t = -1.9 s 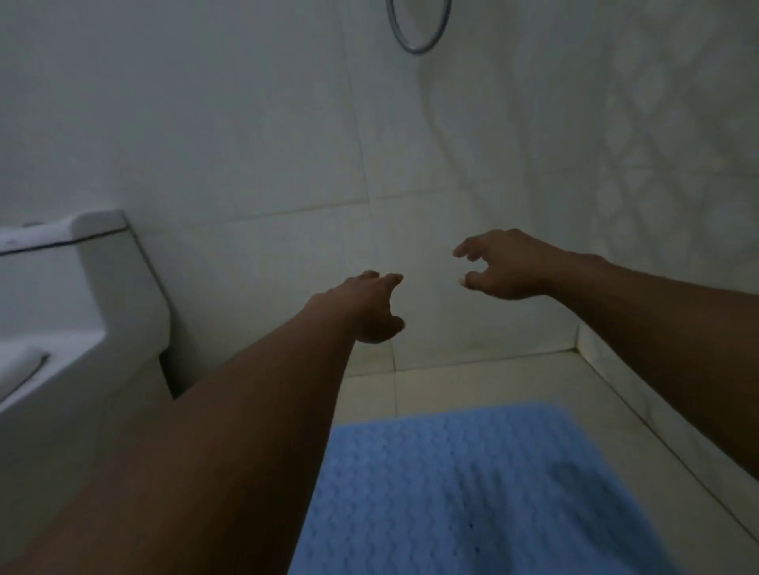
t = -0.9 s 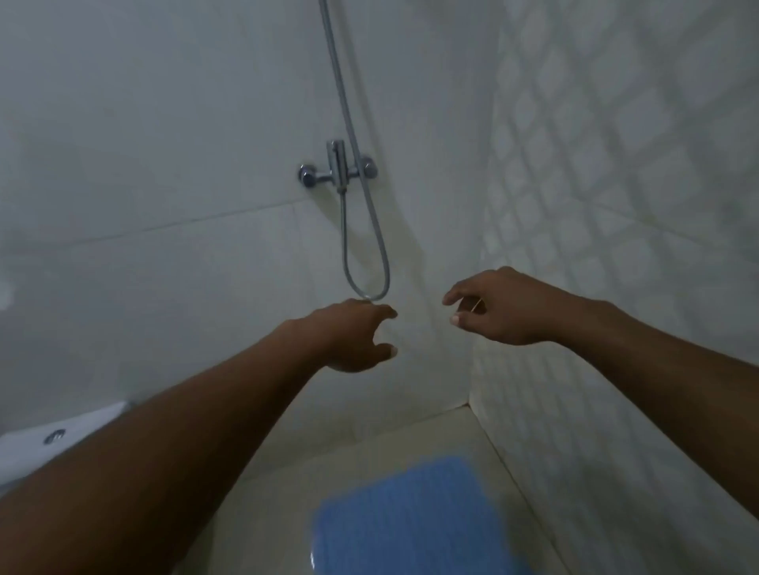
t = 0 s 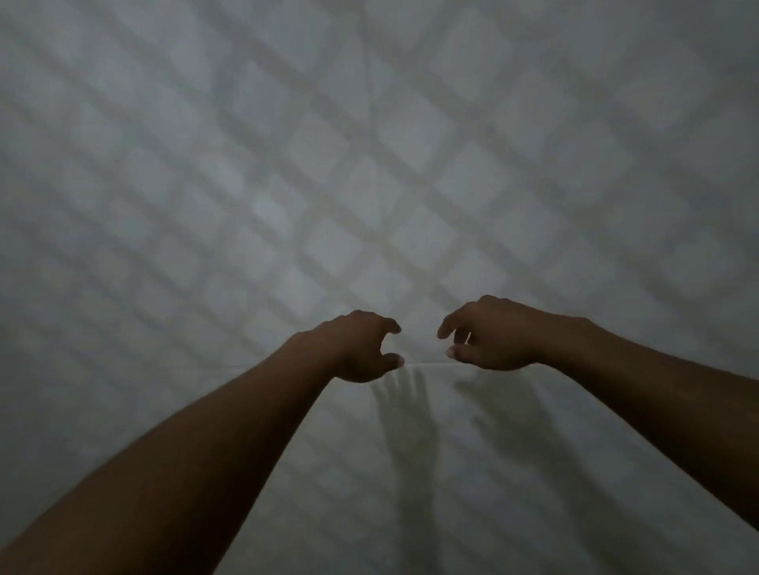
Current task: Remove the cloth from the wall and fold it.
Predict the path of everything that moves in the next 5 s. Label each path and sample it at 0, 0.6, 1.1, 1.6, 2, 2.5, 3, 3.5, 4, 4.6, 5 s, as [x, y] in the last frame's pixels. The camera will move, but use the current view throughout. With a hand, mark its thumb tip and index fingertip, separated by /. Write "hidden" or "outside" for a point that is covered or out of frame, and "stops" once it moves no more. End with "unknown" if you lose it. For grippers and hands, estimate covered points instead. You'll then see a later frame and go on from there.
red checked cloth: hidden hidden hidden hidden hidden hidden hidden [586, 435] [375, 328] outside outside

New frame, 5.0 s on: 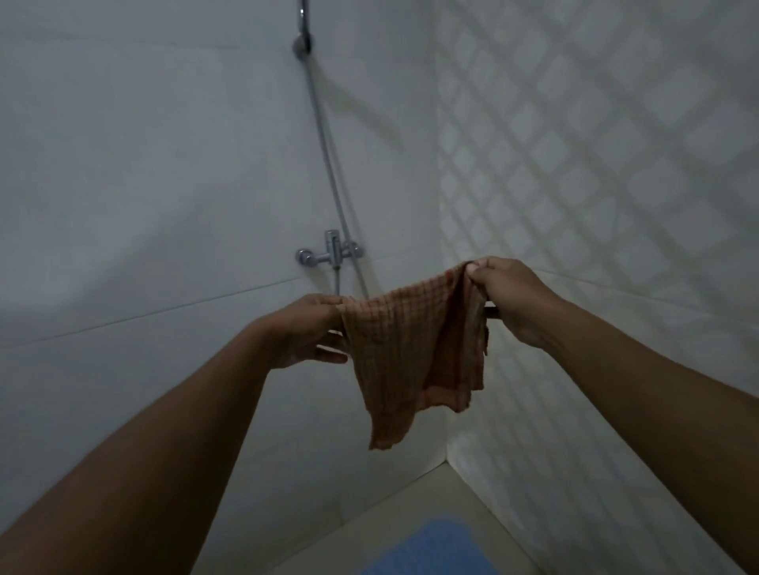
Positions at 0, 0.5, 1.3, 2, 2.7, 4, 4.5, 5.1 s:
red checked cloth: [413, 350] [363, 370] [393, 479] [374, 512] [294, 510] [345, 471] [338, 548] outside
left hand: [360, 320]/[369, 330] [300, 331]/[333, 359] [329, 463]/[344, 452] [347, 488]/[335, 489] [254, 493]/[244, 524] [316, 463]/[331, 456] [315, 539]/[323, 550] outside
right hand: [468, 268]/[465, 280] [395, 293]/[391, 312] [404, 449]/[413, 455] [403, 487]/[398, 482] [320, 459]/[319, 470] [360, 446]/[357, 464] [351, 515]/[349, 517] outside

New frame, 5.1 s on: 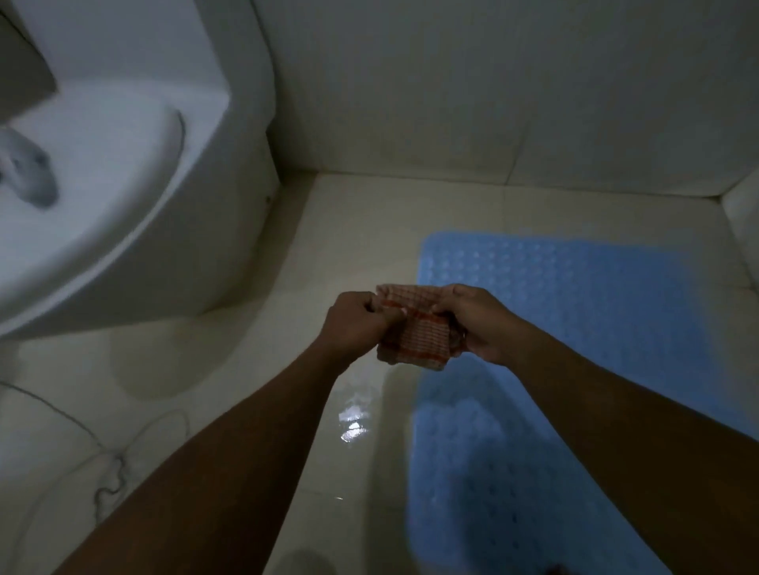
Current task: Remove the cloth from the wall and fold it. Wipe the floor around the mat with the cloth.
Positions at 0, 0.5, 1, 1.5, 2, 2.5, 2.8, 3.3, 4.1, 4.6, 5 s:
red checked cloth: [415, 327] [399, 438] [390, 467] [396, 446] [404, 363] [397, 315] [401, 305] [403, 291] [423, 215] [465, 206] [499, 207]
left hand: [404, 315]/[399, 320] [391, 448]/[389, 435] [407, 492]/[407, 458] [414, 462]/[412, 431] [418, 370]/[410, 346] [412, 319]/[401, 298] [415, 310]/[400, 291] [410, 310]/[395, 290] [430, 229]/[425, 216] [467, 221]/[461, 221] [501, 219]/[501, 206]
right hand: [439, 311]/[429, 307] [405, 418]/[396, 420] [437, 435]/[438, 410] [439, 415]/[439, 402] [442, 354]/[444, 346] [445, 302]/[454, 283] [445, 301]/[453, 282] [444, 297]/[452, 279] [441, 299]/[449, 279] [480, 275]/[497, 258] [480, 276]/[497, 258]

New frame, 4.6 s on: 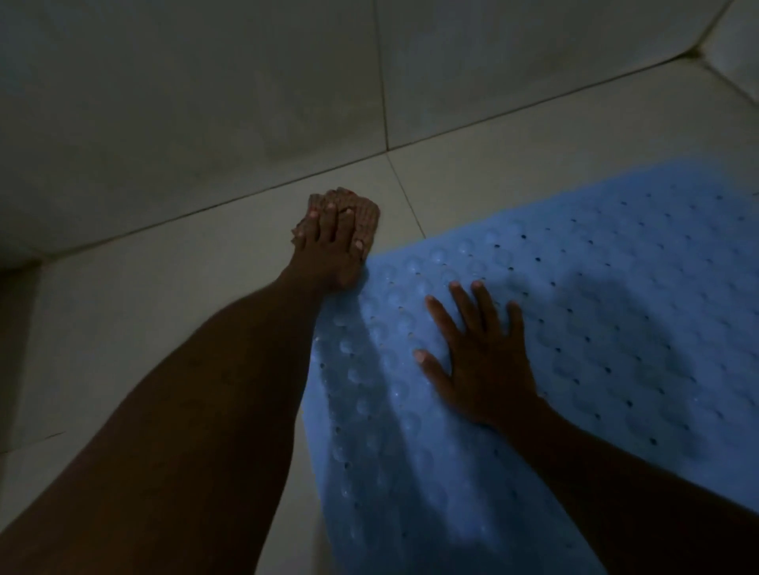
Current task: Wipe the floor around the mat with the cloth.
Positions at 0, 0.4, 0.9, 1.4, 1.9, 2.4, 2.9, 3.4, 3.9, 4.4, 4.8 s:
red checked cloth: [339, 222] [397, 202] [394, 207] [407, 200] [477, 184] [611, 152] [671, 147] [758, 153] outside outside outside
left hand: [356, 245]/[348, 244] [411, 221]/[400, 195] [391, 314]/[371, 277] [394, 314]/[371, 277] [561, 306]/[534, 260] [597, 309]/[563, 259] [624, 295]/[575, 250] outside/[717, 279] outside/[719, 279] outside outside
right hand: [422, 352]/[437, 299] [422, 351]/[437, 298] [451, 326]/[449, 297] [414, 235]/[396, 208] [484, 214]/[447, 195] [590, 189]/[570, 149] [653, 184]/[631, 135] [720, 183]/[717, 136] outside outside outside

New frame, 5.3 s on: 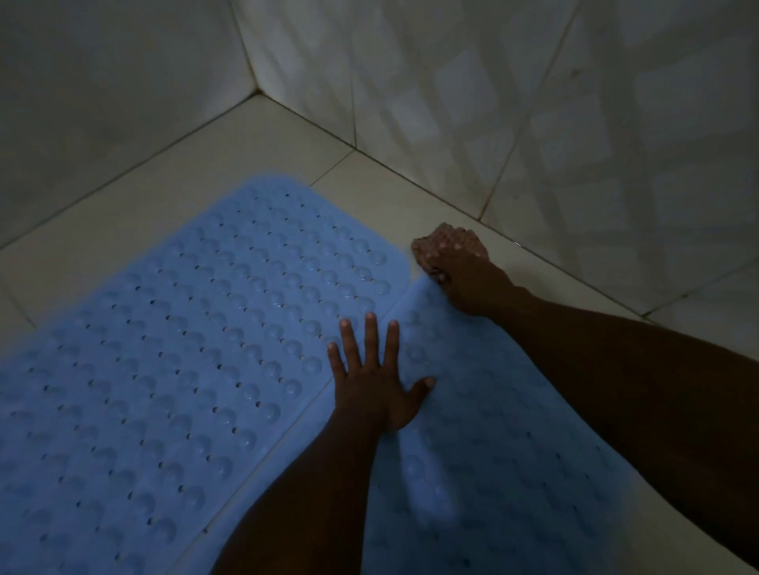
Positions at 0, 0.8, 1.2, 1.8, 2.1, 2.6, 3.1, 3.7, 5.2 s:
red checked cloth: [448, 250] [627, 343] [701, 451] [648, 550] [658, 552] outside outside outside outside
left hand: [432, 376]/[390, 318] [562, 557]/[556, 480] [562, 552]/[557, 478] [557, 546]/[555, 478] [555, 546]/[556, 479] outside/[492, 564] outside outside outside
right hand: [440, 281]/[421, 266] [615, 375]/[595, 342] [673, 480]/[651, 442] [634, 538]/[640, 511] [607, 567]/[621, 514] outside/[610, 537] outside/[627, 544] outside outside

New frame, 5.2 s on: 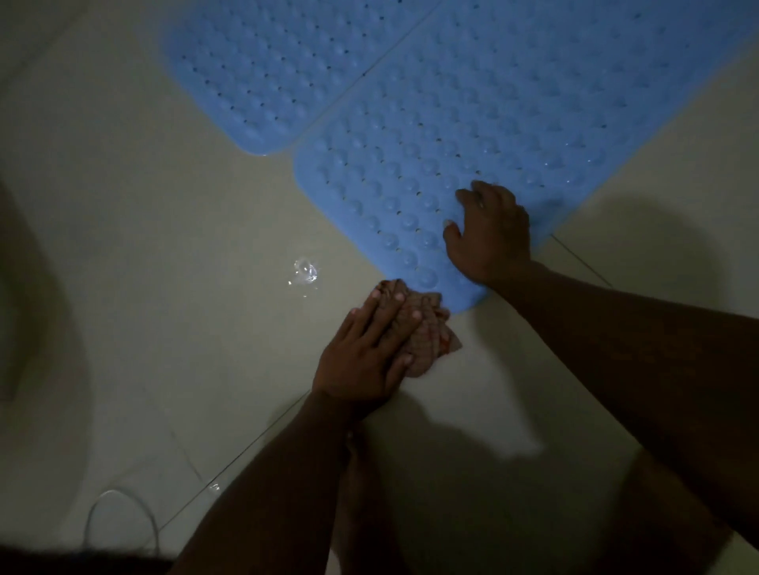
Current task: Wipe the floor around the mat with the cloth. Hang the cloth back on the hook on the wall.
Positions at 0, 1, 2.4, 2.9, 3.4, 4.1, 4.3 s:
red checked cloth: [413, 327] [340, 170] outside outside outside hidden hidden
left hand: [405, 351]/[410, 311] [320, 139]/[341, 165] outside outside outside unknown
right hand: [451, 229]/[466, 205] [412, 167]/[415, 165] outside outside outside unknown

